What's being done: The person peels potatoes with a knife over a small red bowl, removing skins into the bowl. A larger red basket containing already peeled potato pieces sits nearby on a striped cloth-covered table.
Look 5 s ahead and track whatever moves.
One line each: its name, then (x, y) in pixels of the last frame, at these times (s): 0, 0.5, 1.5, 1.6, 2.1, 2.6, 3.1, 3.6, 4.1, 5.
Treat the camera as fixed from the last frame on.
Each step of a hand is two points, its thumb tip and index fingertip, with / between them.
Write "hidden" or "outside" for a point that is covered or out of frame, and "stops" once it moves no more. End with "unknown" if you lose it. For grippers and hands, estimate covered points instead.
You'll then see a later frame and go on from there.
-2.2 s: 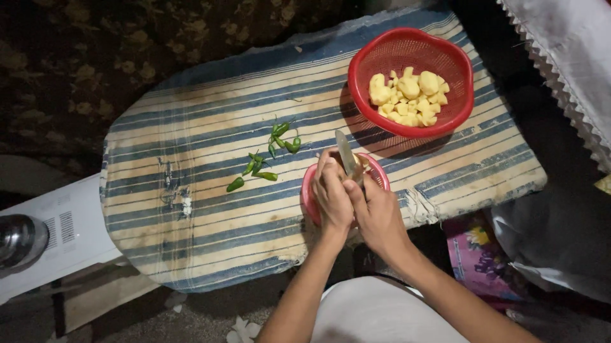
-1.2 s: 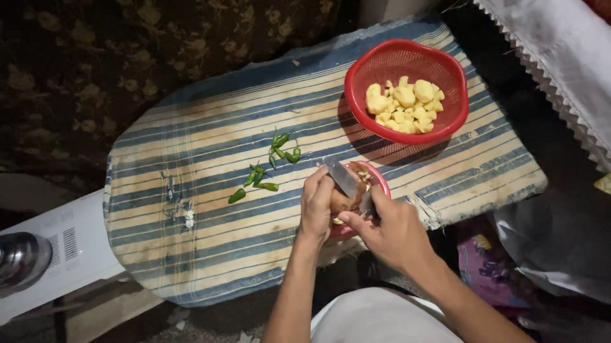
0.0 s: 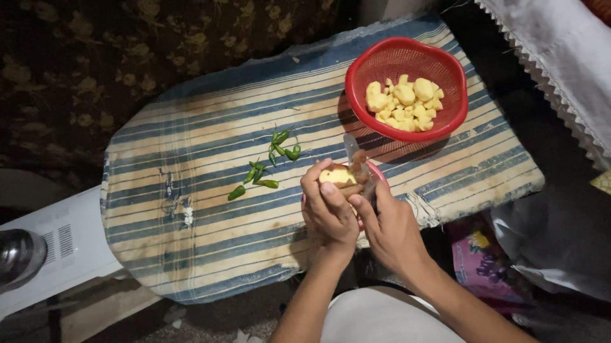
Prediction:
kitchen knife: (359, 168) (362, 168) (377, 162) (378, 165) (376, 174) (377, 176) (387, 176) (368, 176) (368, 171) (357, 170)
whole potato: (338, 180) (347, 173) (331, 159) (329, 159) (332, 179) (338, 182) (336, 182) (335, 173) (335, 178) (340, 184)
left hand: (329, 183)/(326, 162) (345, 178)/(338, 157) (325, 159)/(321, 137) (325, 159)/(319, 138) (324, 166)/(329, 153) (328, 171)/(334, 155) (337, 176)/(340, 161) (314, 169)/(321, 142) (310, 167)/(332, 155) (316, 173)/(338, 163)
right hand: (354, 198)/(363, 188) (365, 192)/(369, 176) (397, 174)/(392, 196) (396, 174)/(394, 194) (390, 178)/(392, 202) (386, 180)/(391, 200) (376, 187)/(396, 198) (376, 188)/(383, 197) (357, 197)/(380, 187) (340, 206)/(371, 188)

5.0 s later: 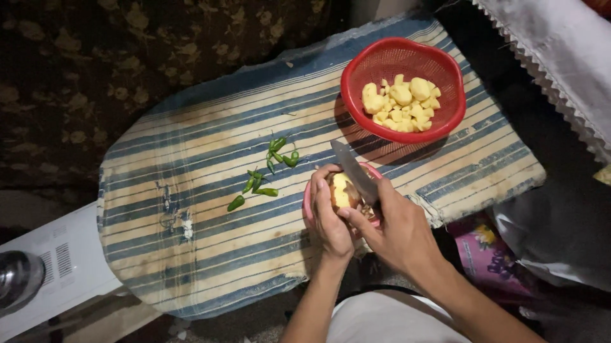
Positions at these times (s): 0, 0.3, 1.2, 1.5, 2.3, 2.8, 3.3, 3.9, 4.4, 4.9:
kitchen knife: (359, 177) (362, 178) (358, 183) (359, 182) (355, 177) (348, 182) (354, 187) (364, 180) (366, 184) (349, 189)
whole potato: (343, 192) (346, 192) (345, 195) (346, 194) (342, 194) (336, 196) (341, 193) (327, 195) (336, 194) (336, 196)
left hand: (317, 183)/(339, 171) (320, 184)/(342, 171) (323, 186)/(343, 171) (324, 185)/(346, 171) (318, 185)/(339, 169) (310, 184)/(332, 170) (320, 179)/(339, 171) (306, 181)/(327, 172) (318, 184)/(336, 168) (318, 184)/(331, 171)
right hand: (344, 214)/(374, 194) (345, 213)/(377, 197) (344, 215)/(372, 198) (347, 214)/(371, 203) (361, 197)/(356, 220) (357, 197)/(360, 226) (362, 195)/(368, 223) (361, 194)/(360, 205) (357, 211)/(367, 186) (360, 209)/(361, 205)

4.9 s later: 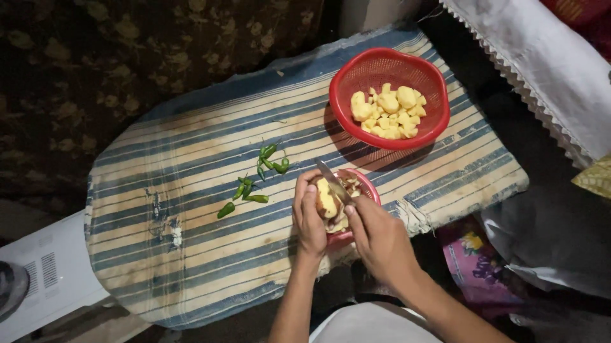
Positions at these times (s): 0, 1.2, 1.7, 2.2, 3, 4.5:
kitchen knife: (339, 191) (345, 198) (338, 204) (337, 205) (346, 193) (347, 188)
whole potato: (327, 198) (332, 211) (333, 210) (337, 200) (336, 196) (338, 193)
left hand: (310, 186)/(323, 174) (322, 192)/(336, 192) (323, 187)/(344, 190) (322, 178)/(341, 184) (313, 185)/(330, 183) (316, 178)/(335, 175)
right hand: (350, 211)/(351, 207) (331, 226)/(357, 216) (330, 238)/(354, 219) (331, 226)/(358, 223) (341, 211)/(361, 207) (341, 210)/(361, 187)

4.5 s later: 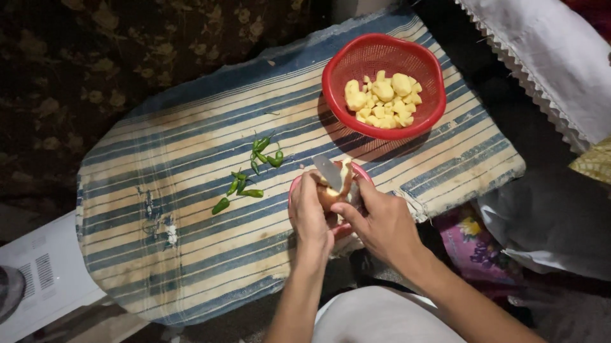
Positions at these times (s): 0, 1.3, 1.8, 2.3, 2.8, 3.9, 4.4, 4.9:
kitchen knife: (341, 185) (352, 181) (355, 180) (356, 188) (353, 183) (340, 194) (352, 186) (341, 196)
whole potato: (331, 190) (332, 188) (331, 186) (341, 205) (340, 198) (333, 204) (334, 199) (332, 205)
left hand: (309, 175)/(328, 171) (314, 186)/(321, 173) (324, 190)/(320, 173) (334, 187)/(349, 178) (323, 184)/(338, 174) (314, 190)/(328, 175) (315, 189)/(326, 180) (315, 192)/(323, 176)
right hand: (335, 208)/(355, 183) (344, 204)/(357, 175) (354, 197)/(354, 186) (348, 212)/(358, 185) (343, 213)/(356, 183) (333, 214)/(348, 210) (337, 213)/(355, 191) (338, 214)/(346, 207)

